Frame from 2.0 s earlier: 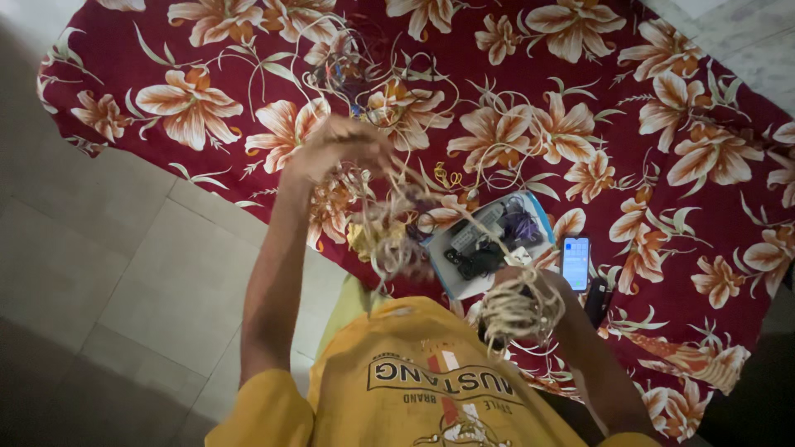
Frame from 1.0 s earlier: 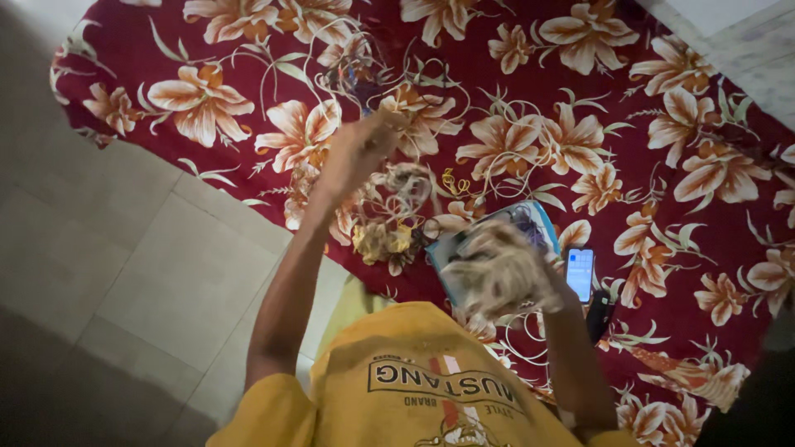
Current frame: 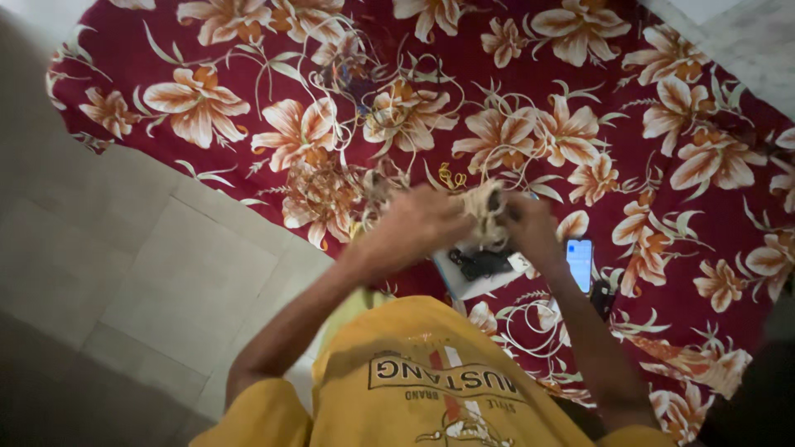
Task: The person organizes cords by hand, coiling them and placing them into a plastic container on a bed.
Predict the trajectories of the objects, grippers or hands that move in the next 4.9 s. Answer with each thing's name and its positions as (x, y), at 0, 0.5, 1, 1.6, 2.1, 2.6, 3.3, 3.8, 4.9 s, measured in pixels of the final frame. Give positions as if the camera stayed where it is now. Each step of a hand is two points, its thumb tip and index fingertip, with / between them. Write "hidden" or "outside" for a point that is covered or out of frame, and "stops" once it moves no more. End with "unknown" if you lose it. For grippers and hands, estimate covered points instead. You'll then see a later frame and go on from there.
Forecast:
thick beige cord bundle: (482, 216) (468, 237) (493, 224) (621, 221) (769, 183) (760, 175) (746, 162) (490, 266) (554, 178)
thin tangled white cable: (379, 191) (379, 191) (438, 179) (485, 170) (367, 183) (258, 159) (391, 120) stops
left hand: (461, 235)/(464, 226) (461, 207)/(469, 187) (477, 164)/(476, 149) (485, 199)/(471, 163) (357, 165)/(358, 165) (246, 166)/(246, 163) (492, 223)/(493, 205) (451, 165)/(444, 160) (496, 175)/(452, 133)
right hand: (502, 212)/(497, 204) (471, 246)/(472, 230) (490, 214)/(490, 184) (641, 213)/(625, 155) outside unknown

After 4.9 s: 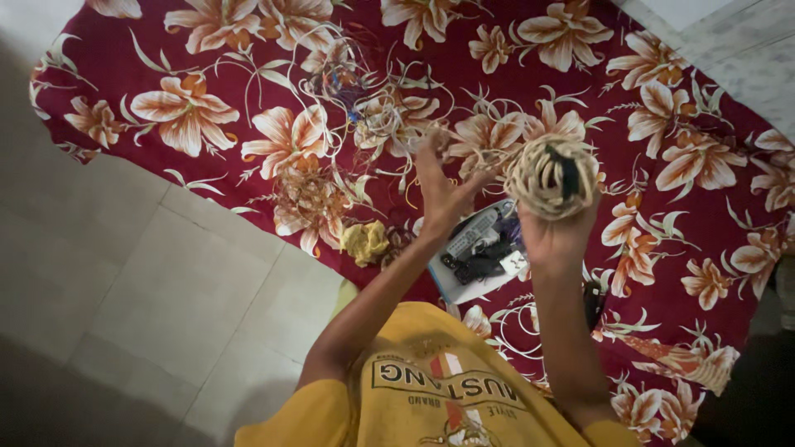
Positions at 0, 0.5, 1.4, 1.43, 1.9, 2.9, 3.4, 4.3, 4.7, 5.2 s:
thick beige cord bundle: (551, 176) (662, 197) (562, 195) (579, 188) (561, 228) (506, 270) (515, 235) (475, 270) (459, 274) (459, 274)
left hand: (494, 175)/(449, 133) (430, 162)/(433, 168) (479, 220)/(492, 235) (472, 225)/(483, 239) (475, 219)/(477, 219) (483, 252)/(484, 239) (488, 263)/(495, 241) (474, 271)/(448, 259) (439, 255)/(429, 239) (439, 239)/(446, 217)
right hand: (597, 178)/(568, 145) (695, 201)/(659, 177) (588, 202)/(585, 174) (591, 193)/(600, 170) (569, 224)/(581, 198) (503, 275)/(497, 235) (518, 252)/(534, 243) (479, 299)/(486, 282) (479, 250)/(479, 243) (447, 219)/(455, 198)

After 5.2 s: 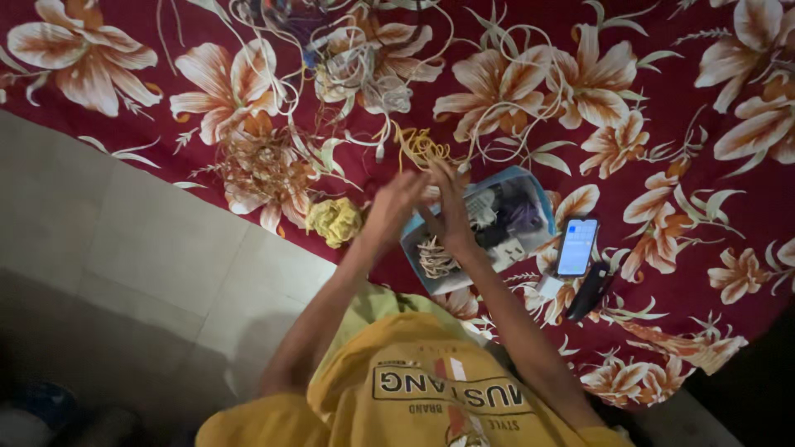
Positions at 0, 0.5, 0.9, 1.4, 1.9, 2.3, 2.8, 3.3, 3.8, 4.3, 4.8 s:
long yellow cable: (419, 149) (368, 246) (432, 269) (419, 305) (446, 289) (455, 263) (465, 279) (480, 265) (481, 294) (448, 265) (450, 226)
left hand: (414, 212)/(423, 186) (436, 238)/(441, 229) (418, 271)/(424, 253) (446, 297)/(466, 289) (441, 287)/(452, 276) (458, 298)/(463, 298) (444, 302)/(450, 294) (460, 313)/(465, 307) (475, 327)/(483, 319) (411, 309)/(415, 291) (413, 252)/(422, 237)
right hand: (420, 201)/(430, 175) (451, 243)/(436, 215) (456, 290)/(485, 253) (446, 257)/(433, 240) (438, 300)/(456, 262) (450, 251)/(441, 240) (460, 281)/(468, 236) (438, 259)/(443, 248) (479, 285)/(460, 276) (502, 237)/(490, 233) (496, 217)/(486, 218)

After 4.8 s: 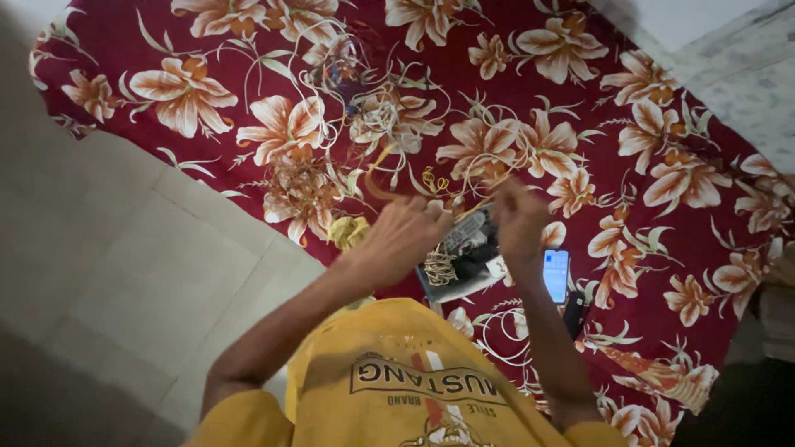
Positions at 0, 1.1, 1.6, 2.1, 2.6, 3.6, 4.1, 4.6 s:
long yellow cable: (462, 211) (444, 262) (455, 241) (480, 222) (474, 232) (493, 219) (475, 231) (474, 246)
left hand: (435, 221)/(441, 212) (418, 244)/(427, 246) (422, 264)/(429, 263) (427, 260)/(435, 252) (446, 252)/(451, 245) (468, 227)/(475, 223) (466, 225)/(456, 209) (466, 244)/(465, 229)
right hand: (499, 197)/(491, 200) (468, 256)/(468, 262) (473, 237)/(476, 241) (490, 234)/(490, 236) (483, 241)/(477, 237) (494, 220)/(494, 209) (479, 232)/(479, 219) (477, 254)/(476, 240)

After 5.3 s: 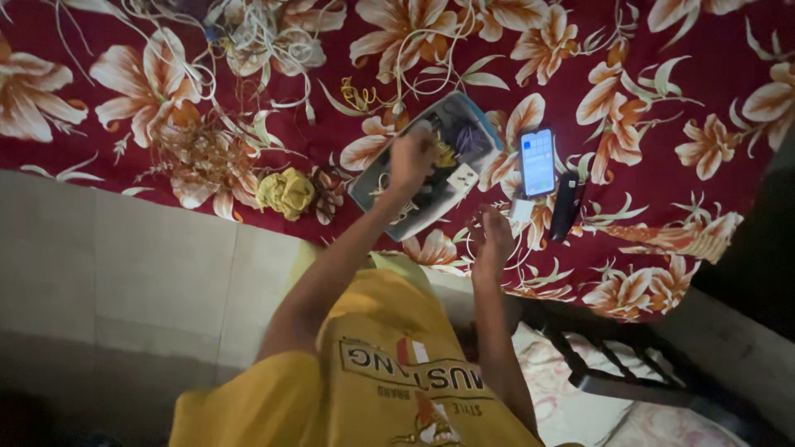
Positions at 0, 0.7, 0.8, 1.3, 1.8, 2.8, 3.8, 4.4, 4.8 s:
thick white cable: (426, 52) (420, 30) (421, 26) (411, 68) (419, 245) (449, 248) (419, 267) (413, 264) (476, 274)
left hand: (435, 148)/(433, 144) (400, 116)/(395, 117) (400, 113)/(397, 118) (426, 201)/(427, 179) (424, 226)/(423, 217) (403, 206)/(411, 184) (408, 229)/(416, 215) (403, 229)/(407, 220) (409, 255)/(411, 250)
right hand: (489, 215)/(489, 208) (469, 160)/(461, 156) (466, 160)/(457, 157) (436, 171)/(423, 166) (448, 182)/(433, 164) (459, 196)/(450, 198) (470, 203)/(467, 199) (472, 201)/(468, 207) (495, 223)/(484, 229)

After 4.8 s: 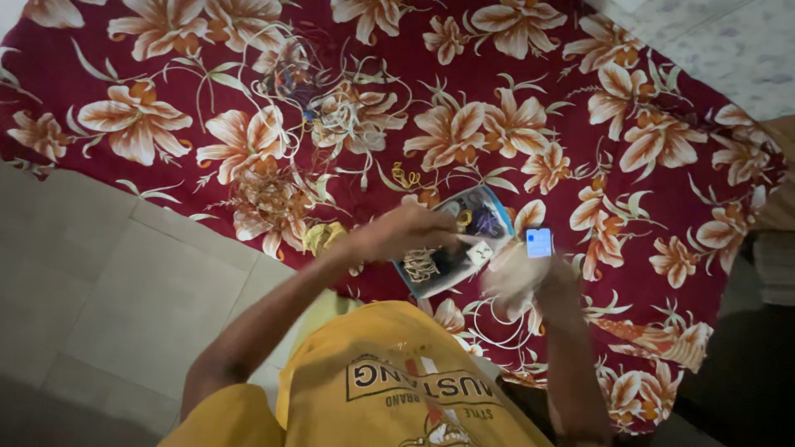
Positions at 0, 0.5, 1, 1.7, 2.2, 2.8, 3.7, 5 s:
thick white cable: (509, 276) (477, 250) (475, 243) (485, 259) (481, 260) (446, 247) (445, 227) (445, 227)
small curly yellow wire: (405, 175) (405, 175) (405, 175) (405, 175) (405, 175) (405, 175) (405, 175) (400, 194)
left hand: (455, 253)/(454, 255) (471, 235)/(469, 225) (466, 233)/(477, 210) (479, 235)/(484, 215) (475, 248)/(490, 232) (447, 225)/(453, 206) (437, 208)/(436, 193) (365, 193)/(365, 172)
right hand: (514, 269)/(504, 274) (470, 260)/(468, 242) (482, 239)/(468, 230) (500, 263)/(475, 252) (496, 254)/(473, 249) (457, 251)/(440, 240) (485, 248)/(475, 243) (410, 198)/(407, 196)

